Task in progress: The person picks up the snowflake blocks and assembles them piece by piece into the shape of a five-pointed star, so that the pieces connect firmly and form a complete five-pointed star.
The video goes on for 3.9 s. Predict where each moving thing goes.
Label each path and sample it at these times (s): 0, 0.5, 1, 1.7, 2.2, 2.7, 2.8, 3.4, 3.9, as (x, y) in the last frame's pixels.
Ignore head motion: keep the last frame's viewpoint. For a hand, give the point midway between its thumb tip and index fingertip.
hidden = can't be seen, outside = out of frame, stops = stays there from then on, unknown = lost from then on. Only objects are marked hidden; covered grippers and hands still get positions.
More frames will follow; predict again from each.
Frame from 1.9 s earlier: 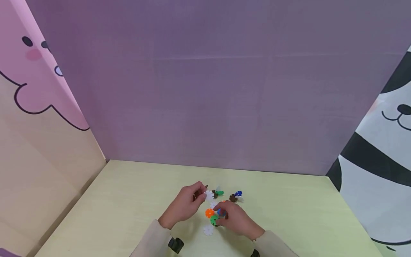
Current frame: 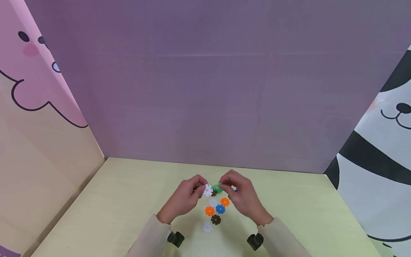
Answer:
white snowflake block: (207, 191) (207, 190) (208, 192) (200, 184) (198, 183) (202, 186) (205, 186) (206, 188) (207, 189)
light green snowflake block: (217, 186) (216, 187) (216, 189) (203, 180) (202, 177) (208, 180) (209, 180) (212, 182) (214, 184)
brown snowflake block: (216, 219) (216, 219) (216, 219) (216, 218) (218, 220) (216, 186) (216, 185) (215, 188) (215, 190)
left hand: (215, 186) (214, 186) (216, 187) (206, 180) (205, 180) (210, 183) (211, 183) (213, 184) (216, 185)
right hand: (226, 184) (225, 185) (226, 187) (222, 217) (224, 219) (227, 186) (226, 185) (225, 186) (225, 189)

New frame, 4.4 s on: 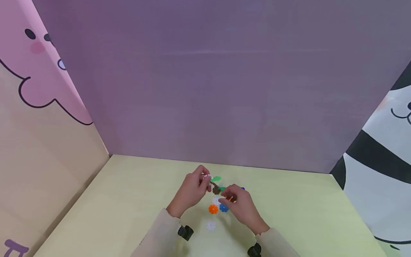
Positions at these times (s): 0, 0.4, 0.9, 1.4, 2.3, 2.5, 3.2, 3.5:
light green snowflake block: (216, 178) (210, 177) (207, 178) (213, 179) (222, 185) (221, 182) (224, 180) hidden
brown snowflake block: (215, 185) (209, 183) (207, 185) (212, 185) (221, 192) (221, 189) (224, 187) hidden
blue snowflake block: (223, 207) (226, 213) (234, 238) (234, 233) (231, 183) (231, 180) (233, 179) hidden
left hand: (219, 177) (213, 178) (209, 179) (214, 179) (223, 183) (222, 183) (229, 182) unknown
right hand: (227, 196) (230, 212) (234, 215) (239, 227) (239, 181) stops

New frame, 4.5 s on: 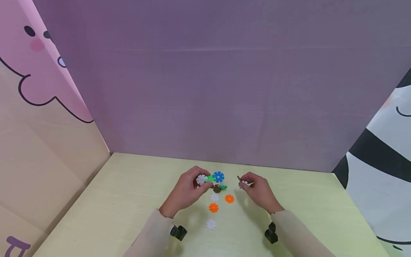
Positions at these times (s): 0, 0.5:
white snowflake block: (245, 183) (243, 175)
right hand: (246, 181) (249, 171)

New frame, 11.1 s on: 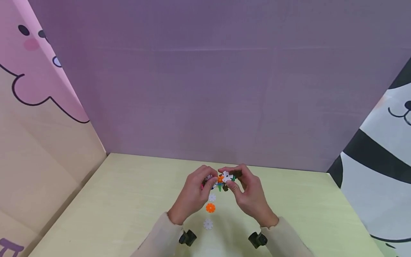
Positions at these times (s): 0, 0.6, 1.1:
orange snowflake block: (220, 178) (212, 172) hidden
brown, green and white snowflake cluster: (230, 176) (212, 158) hidden
left hand: (226, 178) (216, 169) unknown

